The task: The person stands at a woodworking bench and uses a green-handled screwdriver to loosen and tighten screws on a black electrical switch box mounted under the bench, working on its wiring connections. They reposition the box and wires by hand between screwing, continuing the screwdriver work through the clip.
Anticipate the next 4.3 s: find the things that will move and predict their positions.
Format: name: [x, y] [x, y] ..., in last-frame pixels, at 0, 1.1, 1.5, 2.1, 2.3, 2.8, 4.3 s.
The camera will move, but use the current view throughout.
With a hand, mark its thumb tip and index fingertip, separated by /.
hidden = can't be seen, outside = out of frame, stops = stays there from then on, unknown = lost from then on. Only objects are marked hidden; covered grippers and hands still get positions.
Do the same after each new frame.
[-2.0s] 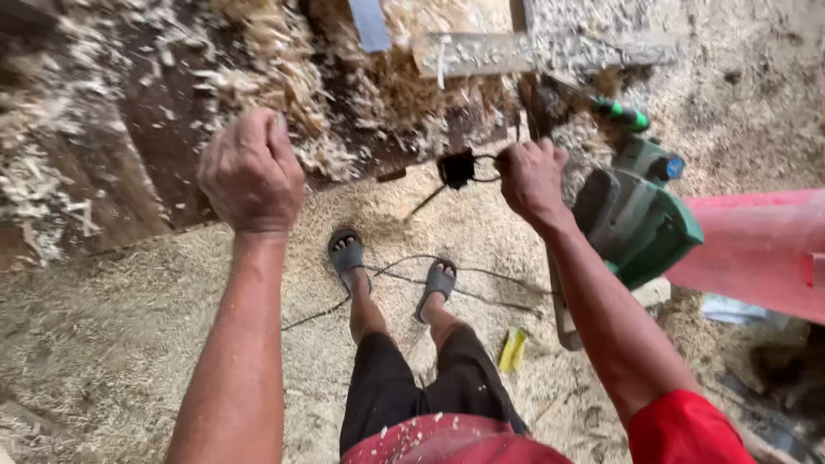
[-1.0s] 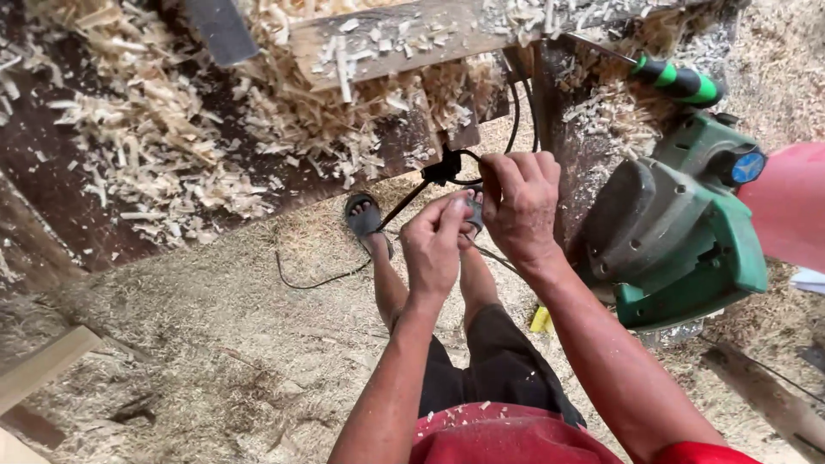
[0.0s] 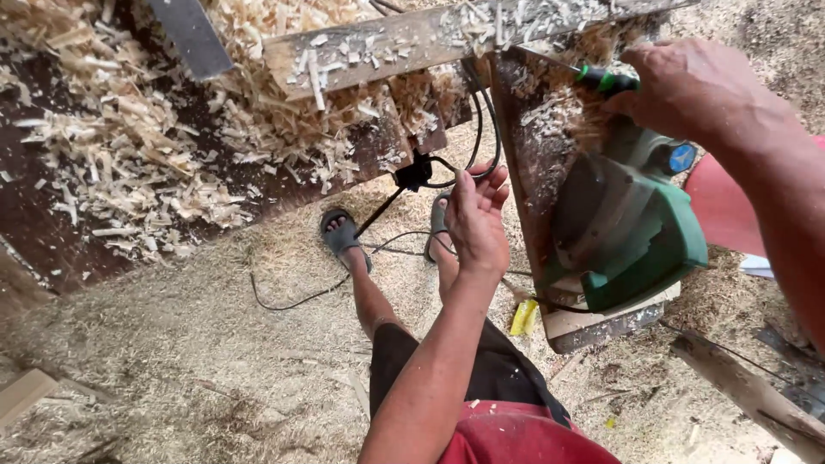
green and black screwdriver: [596, 79] [506, 178] [490, 165] [482, 168] [491, 164] [475, 168] [473, 172]
left hand: [458, 176]/[484, 168] [470, 179]/[487, 176] [468, 180]/[487, 173] [468, 181]/[486, 179] [465, 180]/[483, 177] [468, 181]/[482, 181] [472, 184]/[486, 188]
right hand: [622, 106]/[640, 83] [504, 195]/[512, 170] [492, 185]/[492, 168] [485, 188]/[485, 170] [490, 175]/[500, 161] [478, 196]/[477, 181] [474, 199]/[473, 188]

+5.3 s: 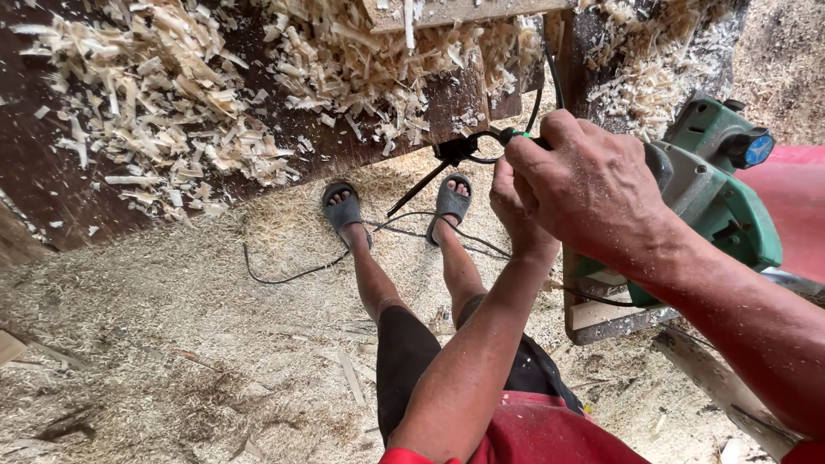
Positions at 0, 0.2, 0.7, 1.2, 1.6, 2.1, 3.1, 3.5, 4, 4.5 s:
green and black screwdriver: [516, 138] [519, 138] [562, 157] [546, 171] [543, 171] [529, 166] [543, 172] [546, 184] [547, 177] [527, 188]
looped black cable: [494, 135] [494, 137] [512, 146] [515, 148] [515, 145] [507, 144] [511, 142] [529, 140] [518, 146] [515, 145]
left hand: [560, 160]/[540, 157] [557, 157]/[537, 162] [528, 152]/[541, 141] [524, 157]/[544, 145] [525, 146]/[546, 146] [530, 155]/[536, 155] stops
right hand: [519, 178]/[527, 158] [524, 176]/[529, 159] [564, 181]/[575, 167] [551, 194]/[561, 178] [548, 202]/[554, 185] [529, 194]/[544, 179] [545, 188]/[562, 176] [551, 198]/[566, 192] [551, 196]/[554, 174] [537, 200]/[540, 186]

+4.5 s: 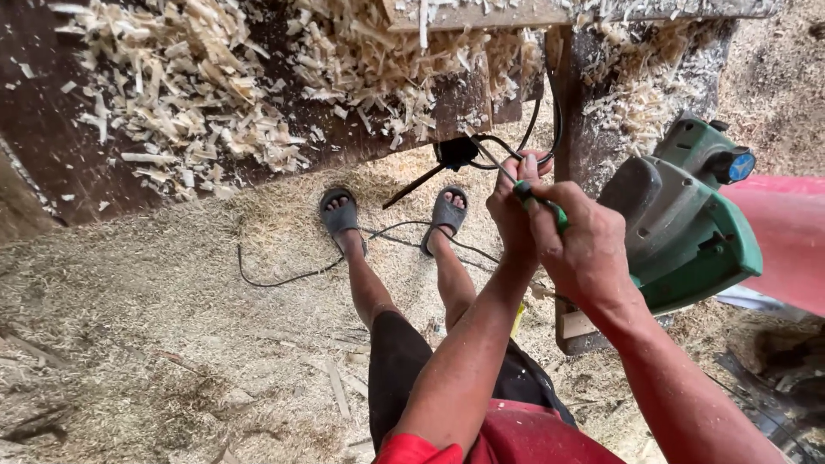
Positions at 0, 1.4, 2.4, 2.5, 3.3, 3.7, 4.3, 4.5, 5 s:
green and black screwdriver: [526, 192] [520, 184] [563, 169] [557, 169] [546, 158] [549, 156] [545, 151] stops
left hand: [527, 162]/[538, 159] [516, 167]/[532, 165] [520, 160]/[533, 162] [525, 158]/[528, 170] [523, 153]/[539, 168] stops
right hand: [535, 204]/[538, 190] [526, 208]/[526, 187] [571, 186]/[570, 161] [569, 191]/[567, 165] [557, 176]/[555, 151] [560, 171]/[559, 147] [556, 163]/[554, 142] [560, 159]/[554, 141] [557, 156]/[553, 137]

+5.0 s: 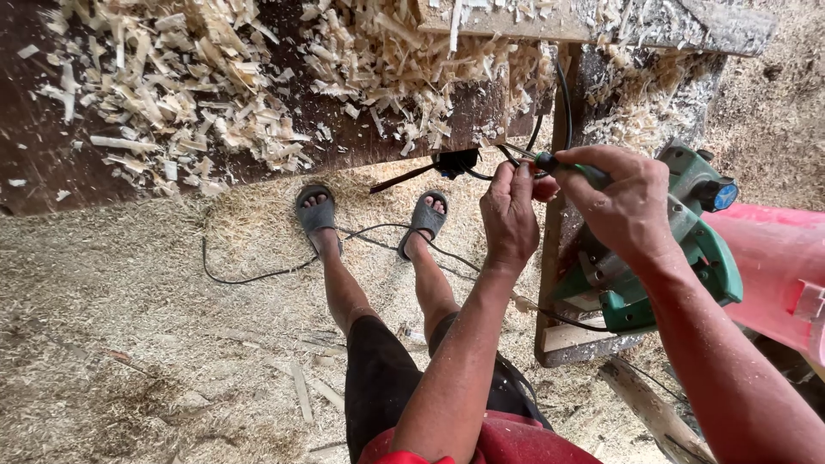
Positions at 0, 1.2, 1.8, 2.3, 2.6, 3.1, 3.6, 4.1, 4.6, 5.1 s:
green and black screwdriver: [552, 162] [532, 165] [533, 176] [534, 178] [538, 177] [525, 171] [561, 161] [543, 172] [561, 177] [555, 177]
looped black cable: [512, 159] [503, 163] [506, 172] [503, 175] [500, 173] [502, 168] stops
left hand: [521, 162]/[542, 169] [509, 175]/[533, 180] [527, 187]/[521, 175] [504, 182]/[529, 185] [501, 180]/[524, 185] [549, 193]/[525, 175] [509, 171]/[530, 175] [524, 175]/[535, 187] [519, 164]/[517, 170] [521, 165]/[526, 170]
right hand: [563, 170]/[559, 151] [537, 189]/[540, 168] [539, 198]/[540, 177] [539, 199]/[543, 182] [541, 200]/[547, 182] [531, 196]/[532, 172] [563, 187]/[566, 167] [548, 189]/[552, 171] [567, 194]/[572, 177] [562, 193]/[569, 172]

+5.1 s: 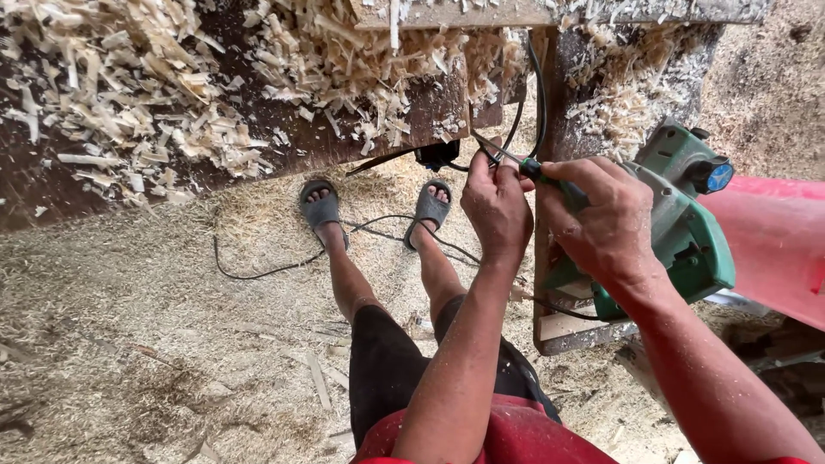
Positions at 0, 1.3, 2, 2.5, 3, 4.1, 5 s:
green and black screwdriver: [535, 170] [510, 146] [513, 143] [538, 155] [624, 210] [576, 196] [521, 142]
left hand: [507, 159]/[513, 163] [505, 159]/[505, 144] [505, 162]/[509, 175] [507, 152]/[512, 156] [509, 150]/[481, 139] [480, 138]/[499, 132] [500, 145]/[507, 140]
right hand: [543, 187]/[549, 165] [514, 158]/[515, 141] [508, 165]/[518, 154] [549, 174]/[559, 163] [636, 228]/[646, 210] [585, 211]/[592, 193] [522, 149]/[524, 139]

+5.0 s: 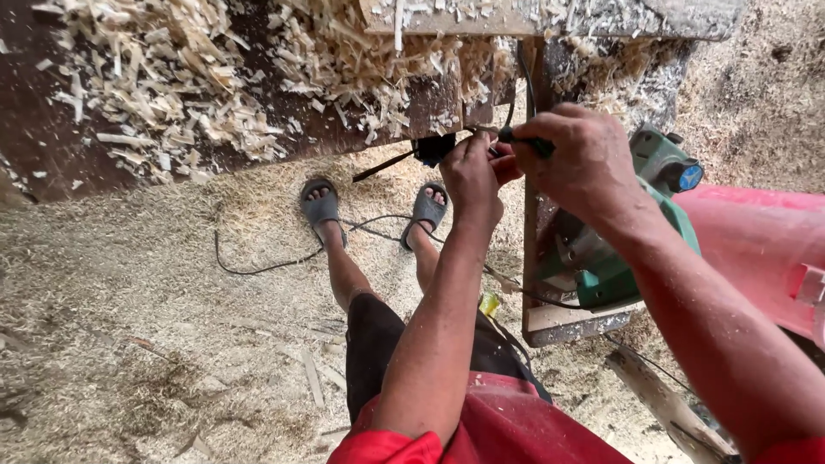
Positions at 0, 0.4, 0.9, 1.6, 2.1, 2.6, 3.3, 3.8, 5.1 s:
green and black screwdriver: [513, 135] hidden hidden [678, 217] [692, 184] [548, 276] [654, 311] [668, 317] [583, 111]
black switch box: [433, 148] [430, 152] [435, 152] [438, 144] [435, 148] [435, 148] [445, 143] [439, 136] [438, 131]
looped black cable: [494, 151] [506, 113] [510, 119] [495, 146] [482, 141] stops
left hand: [494, 143]/[502, 139] [480, 136]/[493, 146] [489, 143]/[500, 144] [483, 132]/[495, 130] [473, 188]/[451, 168] [411, 204]/[419, 208] [430, 152]/[440, 156] [427, 147]/[442, 162] [404, 315]/[369, 295]
right hand: [513, 142]/[516, 133] [497, 155]/[507, 147] [490, 160]/[500, 154] [683, 232]/[688, 225] [707, 218]/[710, 211] [541, 294]/[536, 279] [632, 326]/[633, 316] [641, 330]/[645, 320] [558, 130]/[589, 90]

